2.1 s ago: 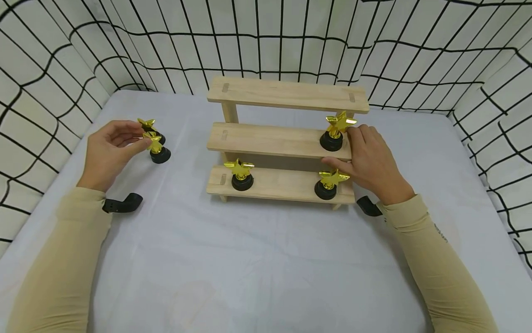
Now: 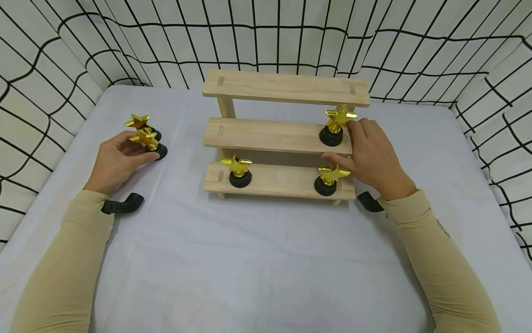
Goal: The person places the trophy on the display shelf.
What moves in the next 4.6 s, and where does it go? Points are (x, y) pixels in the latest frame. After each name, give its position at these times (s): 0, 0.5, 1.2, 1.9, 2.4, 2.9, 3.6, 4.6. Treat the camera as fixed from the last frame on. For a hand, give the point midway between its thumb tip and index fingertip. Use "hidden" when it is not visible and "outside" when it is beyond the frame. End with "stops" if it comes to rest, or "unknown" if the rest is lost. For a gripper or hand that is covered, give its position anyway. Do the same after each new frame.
gold star trophy with black base: (152, 144) (154, 145) (161, 139) (159, 127) (170, 117) (186, 113) (208, 115) (230, 120)
left hand: (147, 148) (148, 149) (156, 141) (154, 132) (166, 123) (180, 119) (201, 119) (222, 125)

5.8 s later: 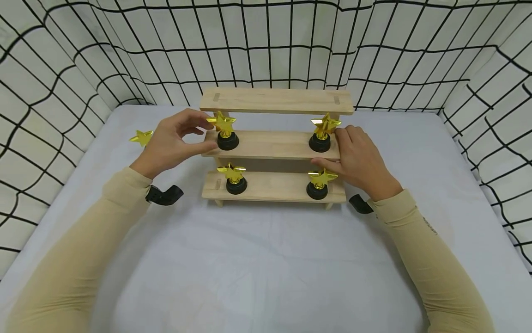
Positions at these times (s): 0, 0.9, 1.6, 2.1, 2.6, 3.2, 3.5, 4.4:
left hand: (205, 135) (142, 121) (132, 125) (136, 131) (140, 137) (144, 144) stops

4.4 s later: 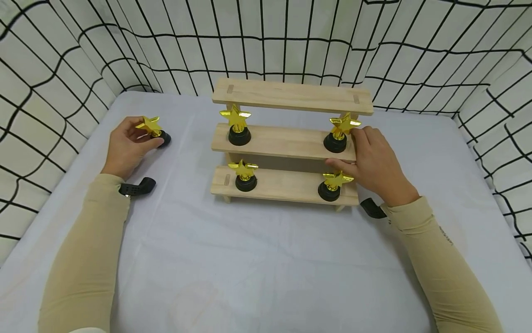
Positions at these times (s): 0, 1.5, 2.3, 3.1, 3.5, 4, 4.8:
gold star trophy with black base: (155, 131) (155, 104) (166, 77) (206, 58) (230, 55) (255, 53) (287, 66)
left hand: (150, 132) (149, 107) (159, 79) (197, 62) (220, 58) (246, 56) (276, 67)

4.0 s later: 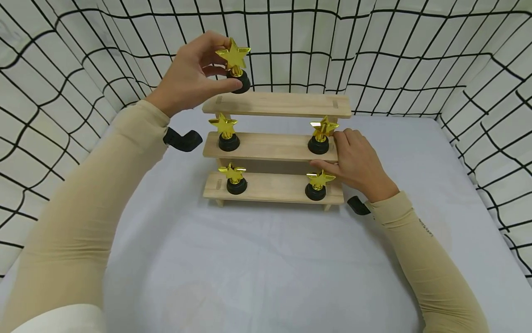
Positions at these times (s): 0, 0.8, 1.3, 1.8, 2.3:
gold star trophy with black base: (237, 67) (267, 77) (275, 81) (279, 85) (278, 85)
left hand: (230, 69) (258, 78) (266, 83) (271, 87) (268, 83)

